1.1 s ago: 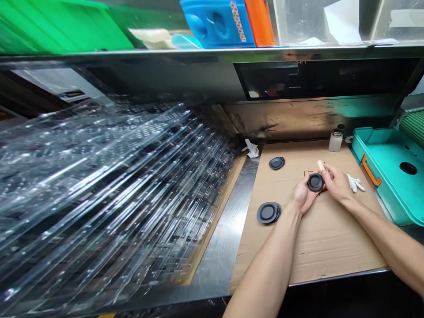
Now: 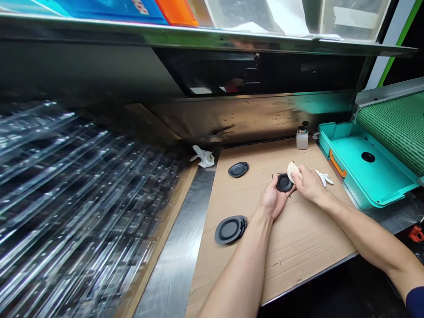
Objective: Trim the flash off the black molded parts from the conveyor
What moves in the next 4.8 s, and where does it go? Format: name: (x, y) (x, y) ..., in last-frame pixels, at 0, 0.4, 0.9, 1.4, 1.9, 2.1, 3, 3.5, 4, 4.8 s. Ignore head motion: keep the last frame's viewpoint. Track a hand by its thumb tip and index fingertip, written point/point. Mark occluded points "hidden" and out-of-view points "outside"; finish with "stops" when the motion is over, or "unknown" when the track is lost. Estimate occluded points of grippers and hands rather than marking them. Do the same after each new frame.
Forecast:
cream half-round sponge pad: (293, 171) (284, 188) (294, 190) (286, 175) (282, 183) (286, 179) (303, 194) stops
small white cloth: (325, 178) (325, 178) (325, 178) (325, 178) (325, 178) (325, 178) (298, 174) (287, 188) (288, 186) (302, 173)
right hand: (293, 176)/(295, 173) (284, 183)/(281, 181) (290, 187)/(285, 185) (286, 178)/(288, 172) (285, 181)/(288, 175) (286, 182)/(289, 177) (294, 175)/(294, 170) (283, 187)/(283, 188) (283, 187)/(282, 189) (297, 172)/(296, 174)

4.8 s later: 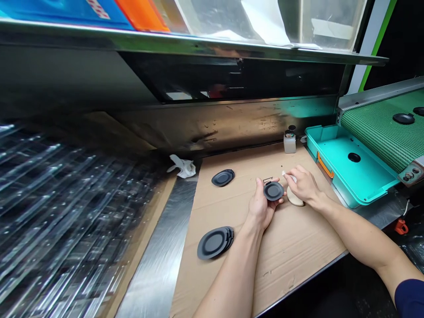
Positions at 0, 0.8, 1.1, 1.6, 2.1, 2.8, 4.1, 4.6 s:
black oval molded part: (273, 191) (272, 192) (274, 193) (275, 192) (286, 195) (285, 192) hidden (276, 195)
small white cloth: (290, 177) (285, 184) (283, 186) (288, 176) (290, 130) (290, 127) hidden hidden
left hand: (260, 178)/(278, 180) (264, 181)/(276, 180) (268, 178)/(281, 183) (267, 177)/(282, 184) (281, 181)/(293, 185) (276, 179)/(291, 182) unknown
right hand: (286, 176)/(285, 178) (281, 182)/(277, 181) (279, 187)/(276, 184) (284, 173)/(281, 173) (295, 129)/(294, 131) (294, 129)/(294, 130) (281, 187)/(281, 188) (277, 187)/(277, 189)

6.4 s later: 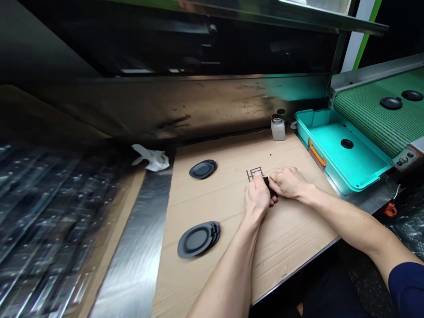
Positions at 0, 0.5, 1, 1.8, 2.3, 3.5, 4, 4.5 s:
black oval molded part: (269, 186) (264, 182) (267, 186) (270, 185) (247, 181) (253, 173) (260, 175) (259, 176)
cream half-round sponge pad: (300, 182) (300, 182) (300, 182) (300, 182) (300, 182) (278, 170) (271, 160) (285, 165)
small white cloth: hidden (278, 171) (279, 178) (274, 177) (294, 161) (307, 162) stops
left hand: (259, 170)/(274, 188) (255, 170)/(270, 179) (260, 170)/(275, 184) (263, 171)/(276, 186) (241, 176)/(256, 172) (245, 169)/(250, 160) (251, 170)/(260, 164) (249, 171)/(259, 166)
right hand: (269, 178)/(273, 182) (273, 173)/(273, 179) (273, 177)/(274, 183) (275, 177)/(275, 182) (292, 160)/(291, 162) (273, 176)/(275, 167) (266, 176)/(262, 167) (282, 169)/(284, 158)

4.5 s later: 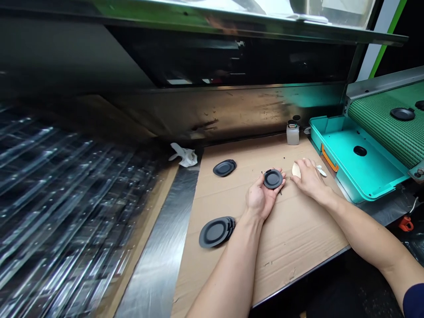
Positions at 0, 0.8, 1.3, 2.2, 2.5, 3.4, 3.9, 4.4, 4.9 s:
black oval molded part: (273, 179) (281, 180) (285, 183) (297, 213) (231, 179) (229, 167) (215, 175) stops
black oval molded part: (402, 114) (402, 114) (402, 114) (402, 114) (402, 114) (402, 114) (402, 114) (329, 150) (267, 181)
left hand: (263, 174)/(273, 170) (294, 184)/(273, 162) (297, 188)/(275, 163) (307, 217)/(299, 200) (248, 183)/(238, 165) (236, 172)/(232, 167) (299, 132)/(290, 125) unknown
right hand: (294, 174)/(295, 164) (293, 168)/(296, 164) (293, 169)/(296, 166) (293, 170)/(296, 167) (292, 171)/(295, 168) (291, 171)/(294, 170) (288, 174)/(290, 172) (288, 177)/(288, 175) (291, 174)/(292, 170)

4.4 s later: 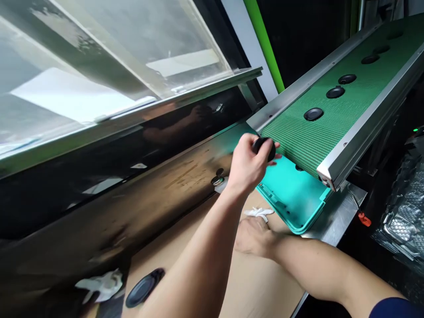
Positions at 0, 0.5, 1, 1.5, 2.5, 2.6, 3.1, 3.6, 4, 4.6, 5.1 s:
black oval molded part: (241, 200) (196, 266) (198, 264) (206, 265) (205, 259) (204, 260) (209, 257) (207, 259) (210, 261) (210, 263) (202, 267)
cream half-round sponge pad: (231, 228) (233, 229) (212, 245) (214, 241) (225, 249) (221, 250) (225, 230) (222, 231) (222, 229) (222, 243) (217, 251)
right hand: (233, 236)/(235, 232) (230, 234)/(235, 225) (209, 250)/(219, 228) (211, 244)/(220, 223) (216, 248)/(218, 241) (214, 255)/(215, 249) (219, 243)/(221, 237) (220, 238)/(224, 224) (217, 235)/(220, 224) (216, 237)/(222, 226) (215, 242)/(220, 227)

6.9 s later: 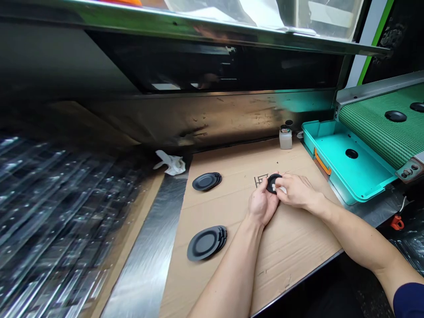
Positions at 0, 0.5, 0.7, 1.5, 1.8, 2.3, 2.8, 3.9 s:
black oval molded part: (274, 183) (270, 185) (271, 189) (279, 194) (279, 192) (281, 193) (267, 189) (266, 186)
cream half-round sponge pad: (291, 187) (291, 187) (291, 187) (291, 187) (291, 187) (291, 187) (291, 187) (272, 191)
small white cloth: (280, 188) (287, 169) (282, 180) (283, 186) (284, 185) (287, 185) (303, 169) (313, 176)
left hand: (267, 176)/(278, 172) (260, 177)/(278, 176) (261, 178)/(281, 181) (272, 175)/(285, 187) (274, 174)/(286, 186) (274, 174)/(286, 187) (260, 179)/(280, 181) (258, 177)/(270, 174)
right hand: (282, 183)/(281, 184) (288, 167)/(284, 167) (280, 177)/(278, 180) (280, 183)/(281, 187) (281, 184)/(279, 187) (282, 184)/(279, 186) (295, 169)/(296, 166) (277, 192)/(271, 184)

